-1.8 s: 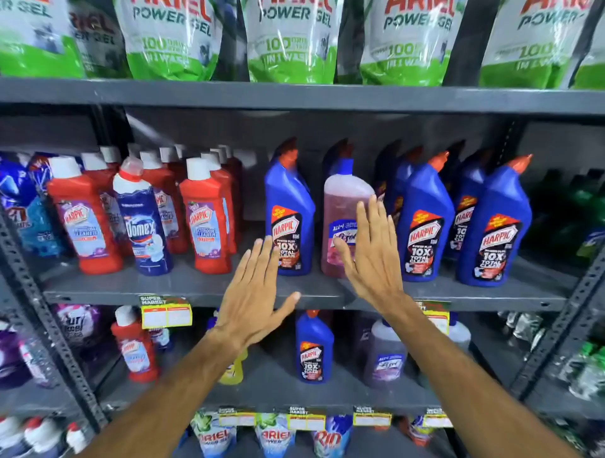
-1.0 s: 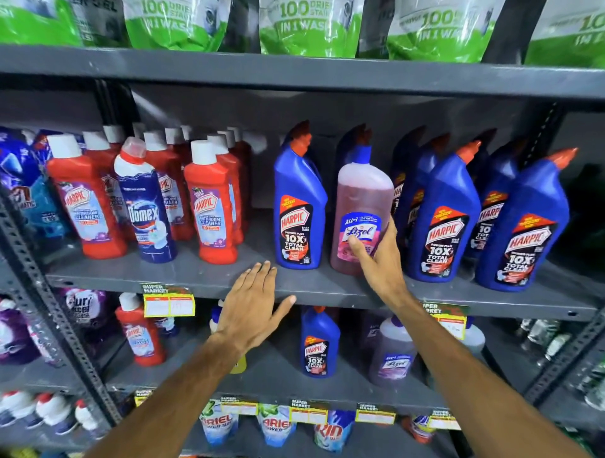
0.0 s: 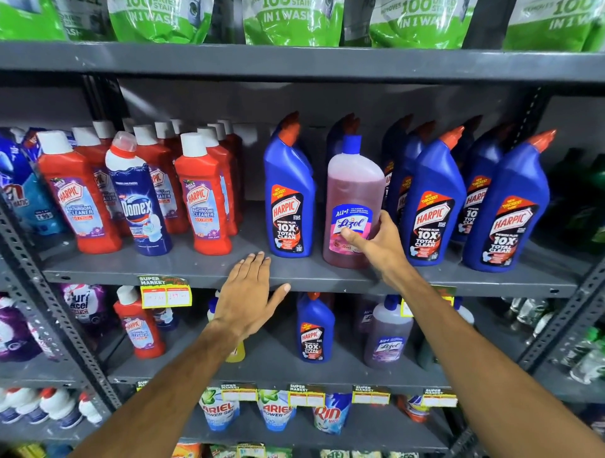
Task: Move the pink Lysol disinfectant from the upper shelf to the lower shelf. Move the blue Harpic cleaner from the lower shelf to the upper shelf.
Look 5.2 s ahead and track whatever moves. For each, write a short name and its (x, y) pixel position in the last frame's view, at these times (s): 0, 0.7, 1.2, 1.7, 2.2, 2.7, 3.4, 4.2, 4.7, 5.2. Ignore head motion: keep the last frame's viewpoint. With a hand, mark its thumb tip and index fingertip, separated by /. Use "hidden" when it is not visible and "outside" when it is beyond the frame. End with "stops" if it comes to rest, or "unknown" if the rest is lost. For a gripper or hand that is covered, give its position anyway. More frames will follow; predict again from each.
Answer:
pink Lysol disinfectant bottle: (352, 205) (374, 266) (374, 337) (360, 337) (350, 328) (348, 335) stops
blue Harpic cleaner bottle: (315, 329) (315, 329) (315, 329) (315, 329) (315, 329) (315, 329) (306, 328) (316, 346) (339, 234) (346, 206)
left hand: (285, 284)/(263, 259) (284, 358)/(270, 318) (295, 380)/(280, 347) (299, 387)/(283, 360) (301, 387)/(284, 359) (296, 393)/(281, 364) (291, 396)/(276, 371) (283, 397)/(265, 352) (280, 303)/(257, 259) (286, 280)/(261, 247)
right hand: (340, 234)/(362, 218) (358, 302)/(386, 276) (360, 368)/(387, 352) (347, 357)/(373, 352) (338, 350)/(366, 343) (336, 377)/(356, 368) (301, 333)/(318, 308) (300, 348)/(319, 314) (318, 233)/(342, 200) (325, 200)/(343, 179)

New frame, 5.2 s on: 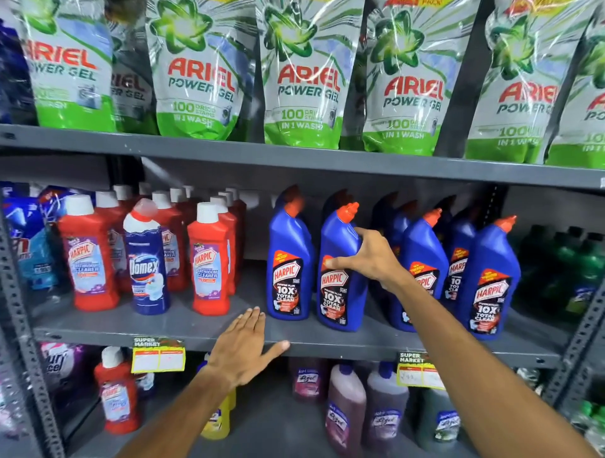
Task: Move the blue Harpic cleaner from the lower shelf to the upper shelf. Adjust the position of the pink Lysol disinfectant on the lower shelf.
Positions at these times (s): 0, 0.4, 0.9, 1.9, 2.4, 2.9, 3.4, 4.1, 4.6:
pink Lysol disinfectant bottle: (345, 408) (345, 408) (345, 408) (345, 408) (345, 408) (349, 399) (334, 397) (314, 394) (311, 393)
left hand: (286, 342)/(260, 307) (288, 342)/(262, 306) (288, 341)/(262, 305) (288, 338)/(260, 307) (276, 432)/(258, 385) outside/(265, 435) outside/(260, 433) stops
right hand: (324, 266)/(340, 247) (330, 264)/(348, 237) (334, 309)/(347, 288) (336, 312)/(359, 282) (365, 383)/(372, 372) (340, 431)/(363, 415) (322, 431)/(339, 411) (309, 439)/(317, 418) (307, 438)/(315, 417)

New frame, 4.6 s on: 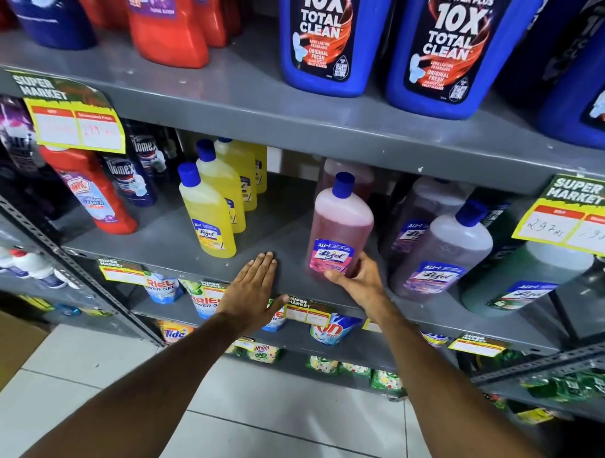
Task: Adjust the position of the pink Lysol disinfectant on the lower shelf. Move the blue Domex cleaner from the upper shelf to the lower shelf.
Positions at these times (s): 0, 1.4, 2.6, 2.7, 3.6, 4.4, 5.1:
pink Lysol disinfectant bottle: (338, 228) (343, 240) stops
blue Domex cleaner bottle: (52, 21) (52, 21) (52, 21) (52, 21) outside outside (111, 188)
left hand: (287, 293)/(272, 260) (214, 346)/(188, 299) outside outside outside outside (91, 253)/(72, 221)
right hand: (325, 274)/(338, 255) (278, 304)/(290, 286) outside outside outside outside/(4, 140) (117, 220)/(145, 204)

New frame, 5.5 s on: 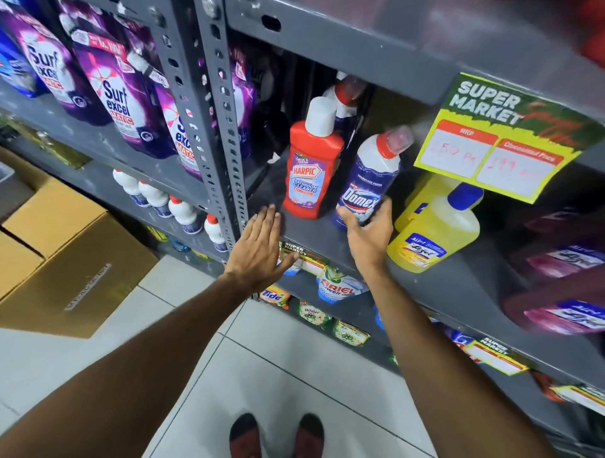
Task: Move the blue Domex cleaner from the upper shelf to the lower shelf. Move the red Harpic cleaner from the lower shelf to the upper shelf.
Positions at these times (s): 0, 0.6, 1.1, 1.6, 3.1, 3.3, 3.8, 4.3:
blue Domex cleaner bottle: (369, 184) (372, 167) (377, 173) stops
red Harpic cleaner bottle: (311, 163) (311, 163) (311, 163) (314, 166) outside outside outside outside
left hand: (297, 250)/(274, 213) (298, 250)/(276, 213) (299, 249)/(276, 211) (299, 252)/(277, 212) (348, 41)/outside (355, 39)/outside (345, 48)/outside (352, 46)/outside
right hand: (340, 208)/(368, 195) (341, 199)/(369, 192) (307, 219)/(329, 202) (296, 207)/(316, 190) outside outside outside outside

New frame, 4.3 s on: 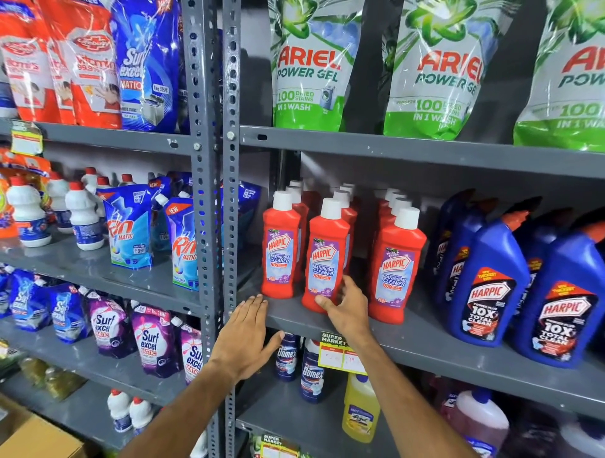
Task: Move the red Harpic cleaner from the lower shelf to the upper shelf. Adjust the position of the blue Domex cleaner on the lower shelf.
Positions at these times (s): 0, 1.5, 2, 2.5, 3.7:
blue Domex cleaner bottle: (313, 371) (313, 371) (313, 371) (317, 361) (282, 365)
left hand: (282, 329)/(263, 296) (278, 386)/(261, 343) (268, 438)/(255, 401) (275, 437)/(262, 403) (273, 439)/(257, 406)
right hand: (313, 299)/(331, 277) (311, 336)/(314, 321) (307, 406)/(315, 383) (305, 391)/(326, 374) (273, 400)/(285, 384)

